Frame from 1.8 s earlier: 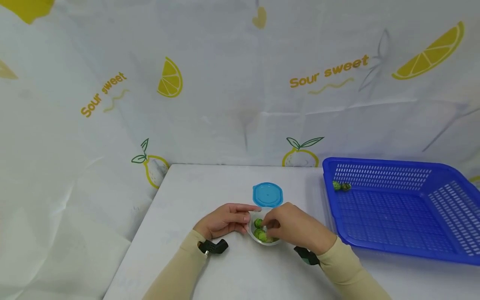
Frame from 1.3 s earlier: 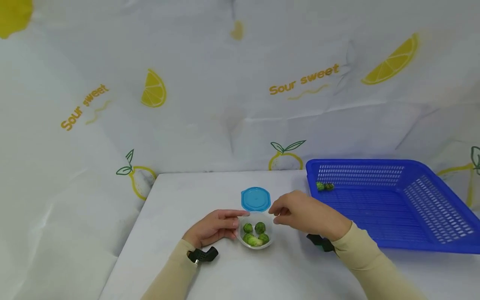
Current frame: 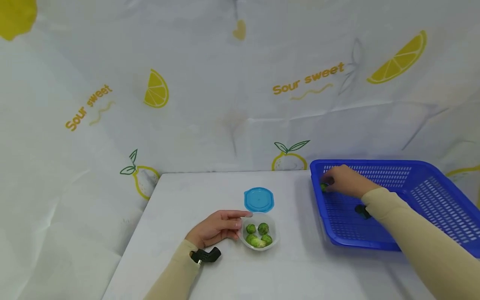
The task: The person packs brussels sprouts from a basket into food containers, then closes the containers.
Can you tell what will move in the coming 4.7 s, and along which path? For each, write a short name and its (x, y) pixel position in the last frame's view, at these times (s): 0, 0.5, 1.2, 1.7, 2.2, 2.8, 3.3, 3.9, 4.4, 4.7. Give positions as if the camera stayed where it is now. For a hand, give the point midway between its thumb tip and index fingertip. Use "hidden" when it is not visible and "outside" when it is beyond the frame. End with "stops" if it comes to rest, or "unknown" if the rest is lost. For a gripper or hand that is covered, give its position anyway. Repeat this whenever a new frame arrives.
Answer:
green brussels sprout: (324, 187) (324, 187) (324, 187) (324, 187) (337, 188) (313, 188) (266, 206) (250, 225) (248, 229) (248, 230)
right hand: (329, 188) (328, 189) (327, 191) (328, 190) (344, 188) (318, 190) (271, 206) (254, 224) (253, 229) (253, 229)

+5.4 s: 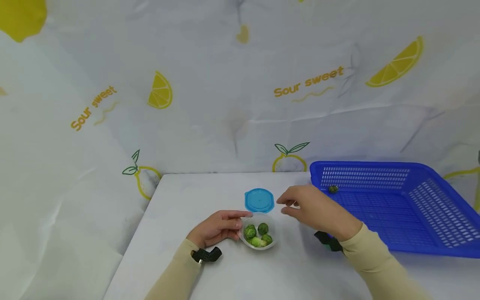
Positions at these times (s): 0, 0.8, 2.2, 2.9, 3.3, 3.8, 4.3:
small dark brussels sprout: (333, 189) hidden (333, 184) (338, 185) (333, 187) (284, 201) (260, 222)
right hand: (285, 210) (334, 189) (339, 192) (340, 193) (337, 190) (289, 204) (264, 224)

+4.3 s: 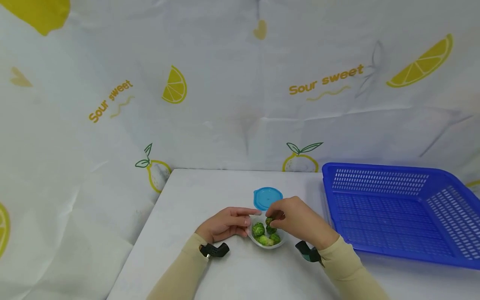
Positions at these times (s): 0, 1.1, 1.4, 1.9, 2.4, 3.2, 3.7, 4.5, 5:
blue container lid: (268, 198) (268, 198) (268, 198) (268, 198) (268, 199) (268, 190) (268, 201) (269, 220) (267, 226)
left hand: (260, 219) (260, 219) (260, 218) (257, 199) (260, 197) (258, 188) (254, 198) (258, 210) (258, 218)
right hand: (274, 224) (273, 226) (278, 202) (292, 201) (289, 202) (291, 190) (293, 201) (290, 213) (289, 220)

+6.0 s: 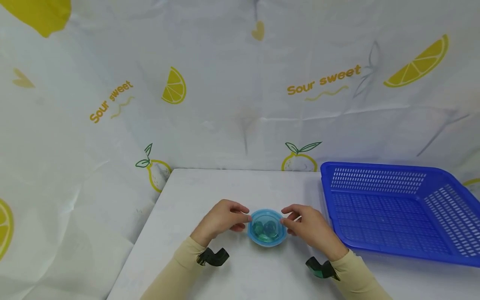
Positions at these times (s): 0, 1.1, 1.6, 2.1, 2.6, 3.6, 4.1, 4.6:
blue container lid: (266, 227) (263, 216) stops
clear plastic food container: (266, 232) (263, 220) stops
right hand: (287, 220) (284, 213) (284, 212) stops

